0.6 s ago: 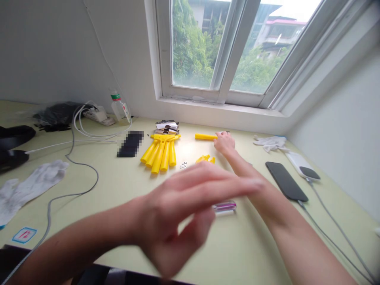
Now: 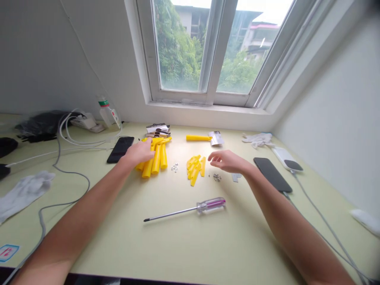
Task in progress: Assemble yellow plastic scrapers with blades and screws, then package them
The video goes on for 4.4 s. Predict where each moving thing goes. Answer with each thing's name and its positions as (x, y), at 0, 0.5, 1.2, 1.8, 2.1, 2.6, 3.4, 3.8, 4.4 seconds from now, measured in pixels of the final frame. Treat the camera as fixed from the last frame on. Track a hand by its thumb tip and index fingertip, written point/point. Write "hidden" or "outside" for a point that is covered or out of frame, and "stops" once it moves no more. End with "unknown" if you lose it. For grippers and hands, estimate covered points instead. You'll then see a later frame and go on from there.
yellow scraper handle: (157, 158) (158, 158) (157, 156) (176, 183) (176, 184) (176, 184) (178, 187) (180, 213) (169, 199)
metal scraper blade: hidden (233, 168) (233, 168) (216, 171) (210, 180) (211, 177) (210, 167) (205, 177) (176, 164)
left hand: (154, 152)/(151, 144) (155, 151)/(152, 144) (162, 143)/(161, 137) (191, 175)/(196, 169) (193, 178)/(198, 172) (194, 176)/(199, 170) (193, 176)/(201, 169) (204, 180)/(206, 188) (180, 164)/(177, 172)
right hand: (212, 161)/(209, 161) (240, 181)/(225, 160) (231, 178)/(225, 158) (220, 187)/(204, 154) (216, 199)/(200, 164) (216, 195)/(203, 165) (219, 185)/(203, 157) (222, 194)/(197, 168) (205, 165)/(201, 159)

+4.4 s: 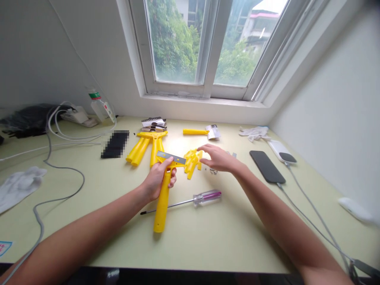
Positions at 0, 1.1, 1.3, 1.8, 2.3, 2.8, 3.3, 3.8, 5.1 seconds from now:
yellow scraper handle: (164, 192) (166, 200) (165, 201) (169, 200) (168, 202) (168, 204) (167, 202) stops
metal scraper blade: (172, 158) (175, 163) (176, 163) (170, 162) (172, 160) (176, 161) (176, 160) (175, 160) (179, 155)
yellow plastic clamp plate: hidden (204, 156) (194, 147) (177, 161) (177, 167) (179, 168) (178, 166) (174, 165) (180, 161)
left hand: (176, 158)/(173, 166) (179, 163)/(177, 171) (180, 163)/(178, 171) (184, 169)/(181, 174) (181, 164)/(183, 171) (183, 169)/(181, 174) (183, 169)/(181, 173) (178, 165)/(175, 172) (189, 163)/(182, 170)
right hand: (202, 159)/(197, 153) (202, 158)/(201, 155) (198, 150)/(194, 145) (184, 163)/(182, 161) (181, 166)/(183, 167) (183, 165)/(180, 159) (184, 164)/(182, 159) (210, 155)/(208, 155) (187, 158)/(186, 159)

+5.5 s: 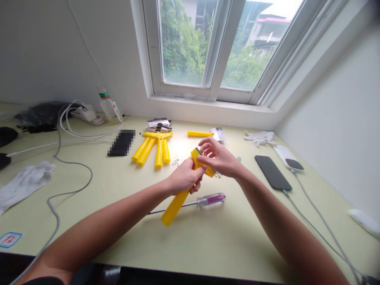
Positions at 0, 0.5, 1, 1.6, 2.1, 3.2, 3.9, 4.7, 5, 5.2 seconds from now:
yellow scraper handle: (181, 196) (178, 182) (181, 167) (170, 176) (167, 181) (169, 184) (164, 169) stops
metal scraper blade: (200, 153) (205, 157) (205, 153) (183, 143) (179, 146) (183, 150) (194, 160) (194, 163) stops
yellow plastic clamp plate: (201, 162) (201, 160) (201, 157) (182, 148) (178, 151) (182, 156) (189, 161) (190, 164) stops
left hand: (209, 166)/(202, 171) (205, 166)/(199, 158) (190, 164)/(196, 147) (186, 158)/(181, 163) (182, 159)/(178, 166) (188, 166)/(186, 169) (178, 165)/(186, 151) (179, 166)/(187, 155) (181, 167)/(188, 157) (181, 167)/(192, 160)
right hand: (199, 158)/(199, 150) (201, 158)/(203, 161) (205, 153)/(204, 156) (216, 168)/(215, 169) (217, 168)/(215, 168) (201, 157)/(199, 160) (206, 155)/(205, 155) (192, 161)/(194, 166) stops

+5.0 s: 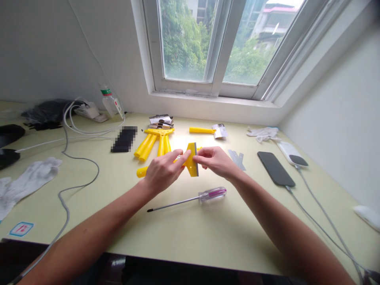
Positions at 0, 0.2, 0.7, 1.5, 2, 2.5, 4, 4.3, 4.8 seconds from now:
yellow scraper handle: (166, 165) (167, 166) (167, 166) (167, 165) (168, 165) (170, 174) (166, 174) (164, 172) (168, 179)
metal scraper blade: (197, 159) (197, 159) (197, 159) (194, 154) (194, 154) (183, 140) (173, 138) (168, 137) (174, 144)
yellow plastic clamp plate: (192, 160) (193, 161) (193, 160) (190, 155) (190, 155) (182, 146) (173, 143) (168, 142) (173, 148)
screwdriver with clear purple handle: (194, 199) (194, 199) (194, 199) (194, 199) (194, 199) (194, 199) (194, 199) (196, 198) (243, 142)
left hand: (182, 162)/(190, 152) (182, 162)/(193, 155) (181, 163)/(193, 156) (180, 160)/(190, 150) (180, 160)/(192, 150) (186, 154)/(184, 154) (180, 153)/(178, 150) (176, 150)/(173, 146) (182, 156)/(179, 154)
right hand: (193, 158)/(194, 162) (193, 157)/(195, 162) (196, 156)/(199, 163) (200, 154)/(198, 157) (202, 148)/(199, 149) (199, 149)/(196, 149) (201, 178)/(198, 166) (218, 201)/(213, 192) (255, 139)/(264, 137)

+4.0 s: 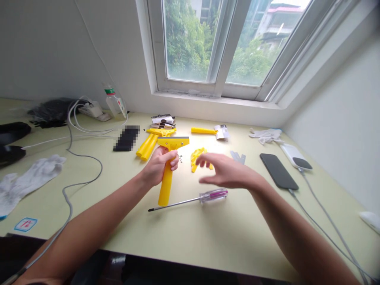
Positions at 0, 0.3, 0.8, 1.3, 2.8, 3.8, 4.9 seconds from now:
metal scraper blade: (174, 138) (169, 137) (175, 144) (177, 145) (173, 145) stops
yellow plastic clamp plate: (174, 143) (169, 142) (175, 148) (176, 149) (173, 150) stops
screwdriver with clear purple handle: (195, 199) (196, 199) (246, 143) (239, 144) (229, 148) (222, 142) (222, 140)
right hand: (202, 179)/(199, 166) (219, 201)/(214, 193) (258, 140)/(267, 138) (250, 140)/(258, 139) (243, 141)/(246, 134) (237, 142)/(239, 128) (236, 139)/(238, 125)

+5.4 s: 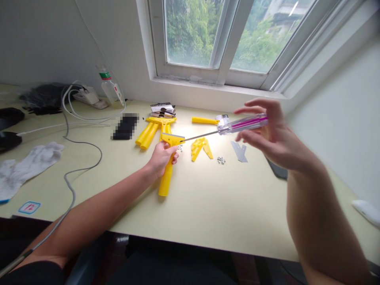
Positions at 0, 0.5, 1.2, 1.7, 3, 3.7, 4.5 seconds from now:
yellow scraper handle: (167, 168) (167, 167) (164, 152) (153, 157) (178, 164) (173, 159) (171, 156)
metal scraper blade: (173, 135) (173, 135) (161, 120) (156, 125) (194, 130) (191, 130) (188, 129)
yellow plastic clamp plate: (172, 140) (173, 140) (162, 125) (156, 130) (192, 135) (189, 135) (184, 134)
screwdriver with clear purple handle: (224, 130) (224, 131) (191, 167) (187, 171) stops
left hand: (183, 148)/(175, 144) (183, 148)/(175, 144) (172, 133)/(168, 131) (163, 133)/(160, 133) (195, 144)/(193, 134) (189, 154)/(195, 141) (184, 145)/(185, 133)
right hand: (243, 127)/(242, 116) (238, 130)/(241, 117) (210, 170)/(210, 163) (182, 149)/(185, 152) (204, 140)/(205, 144) (190, 139)/(196, 132) (222, 158)/(220, 159)

